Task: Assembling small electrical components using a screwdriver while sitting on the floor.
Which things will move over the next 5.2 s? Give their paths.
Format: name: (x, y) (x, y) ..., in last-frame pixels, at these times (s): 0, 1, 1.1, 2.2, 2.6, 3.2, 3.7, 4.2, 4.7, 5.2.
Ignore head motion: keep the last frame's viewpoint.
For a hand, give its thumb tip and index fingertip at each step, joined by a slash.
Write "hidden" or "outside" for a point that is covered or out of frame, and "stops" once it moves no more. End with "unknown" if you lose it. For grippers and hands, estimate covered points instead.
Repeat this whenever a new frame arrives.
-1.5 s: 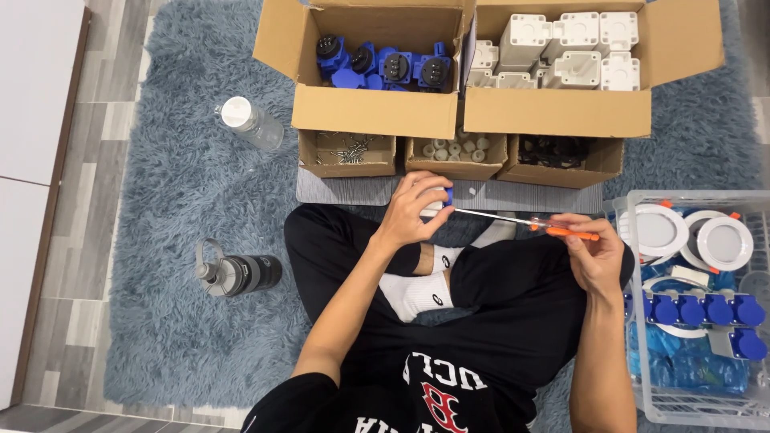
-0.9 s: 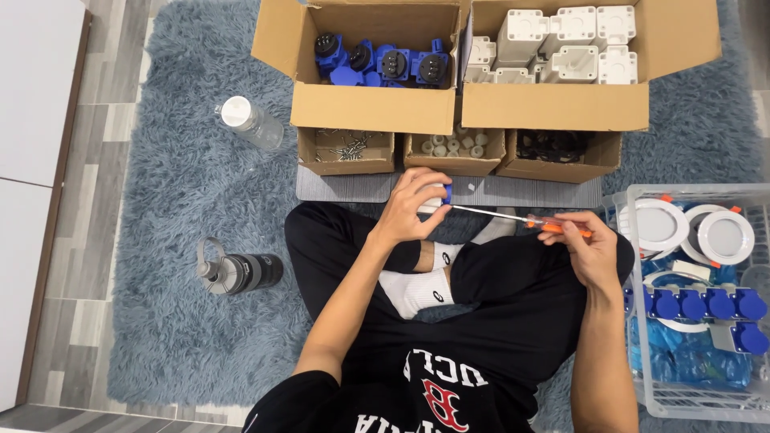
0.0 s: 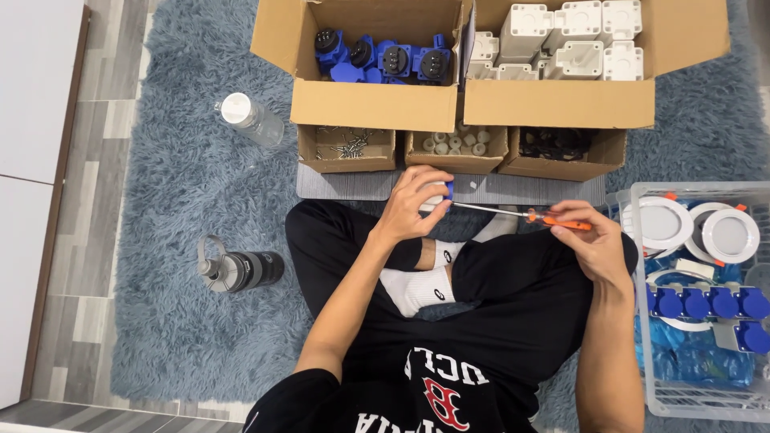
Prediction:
orange-handled screwdriver: (534, 216) (536, 217) (537, 217) (538, 218) (538, 219) (537, 220) (543, 220) (549, 222) (553, 216) (541, 213)
left hand: (450, 200)/(449, 195) (452, 202)/(451, 193) (452, 202)/(451, 192) (452, 201)/(451, 192) (450, 205)/(452, 192) (446, 205)/(450, 192) (449, 205)/(449, 192) (449, 196)/(456, 194) (373, 154)/(369, 159) (443, 208)/(442, 174)
right hand: (552, 226)/(558, 215) (564, 216)/(561, 208) (562, 221)/(566, 208) (564, 222)/(567, 210) (565, 219)/(565, 209) (566, 218)/(563, 208) (561, 234)/(565, 226) (572, 237)/(575, 230) (578, 233)/(581, 228) (578, 229)/(576, 216)

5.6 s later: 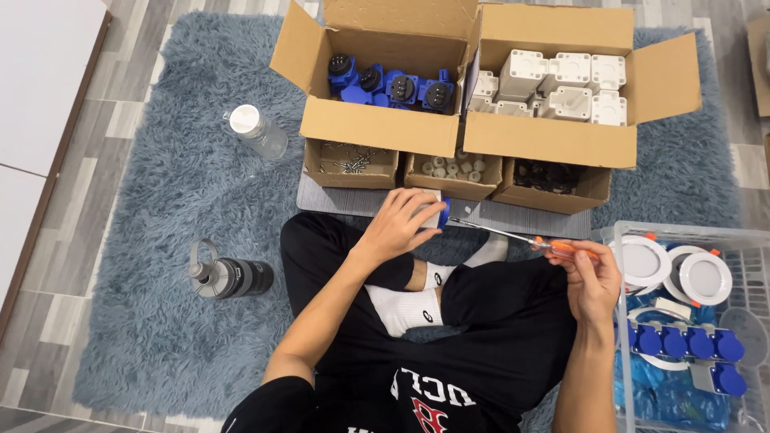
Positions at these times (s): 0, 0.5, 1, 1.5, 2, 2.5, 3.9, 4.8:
left hand: (441, 227)/(446, 202) (443, 229)/(441, 220) stops
right hand: (585, 254)/(580, 243) (578, 253)/(572, 244) (575, 250)/(567, 241) (577, 247)/(569, 238) (558, 245)/(554, 236) (556, 243)/(545, 238) (548, 252)/(551, 240) (556, 248)/(545, 242)

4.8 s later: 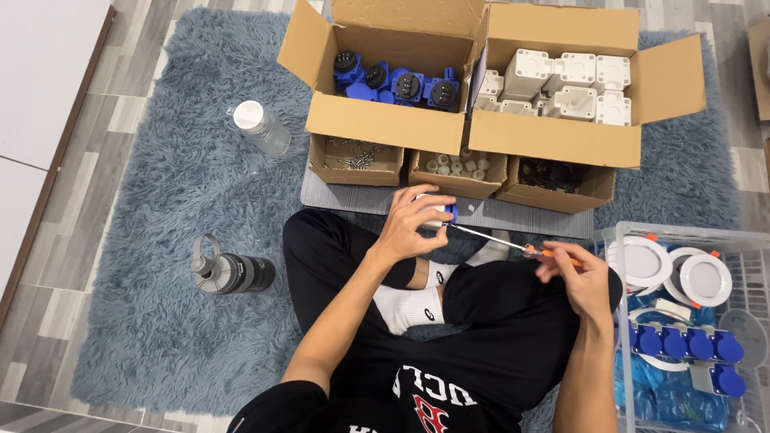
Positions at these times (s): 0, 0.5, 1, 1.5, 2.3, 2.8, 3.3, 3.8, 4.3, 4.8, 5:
orange-handled screwdriver: (528, 249) (530, 251) (534, 252) (537, 252) (544, 250) (553, 246) (555, 249) (545, 236) (537, 243) (532, 245) (529, 245)
left hand: (444, 226)/(451, 219) (448, 226)/(452, 218) (451, 223)/(453, 216) (453, 221)/(459, 219) (452, 217)/(456, 216) (393, 174)/(396, 173) (366, 159)/(364, 157) (440, 209)/(436, 191) (451, 222)/(454, 195) (453, 221)/(452, 214) (452, 221)/(452, 213)
right hand: (559, 250)/(548, 243) (559, 256)/(554, 248) (563, 259)/(559, 250) (566, 260)/(561, 250) (575, 258)/(569, 248) (585, 257)/(578, 247) (584, 260)/(581, 251) (578, 257)/(576, 243) (585, 246)/(578, 239) (579, 248)/(571, 241) (574, 248)/(568, 242)

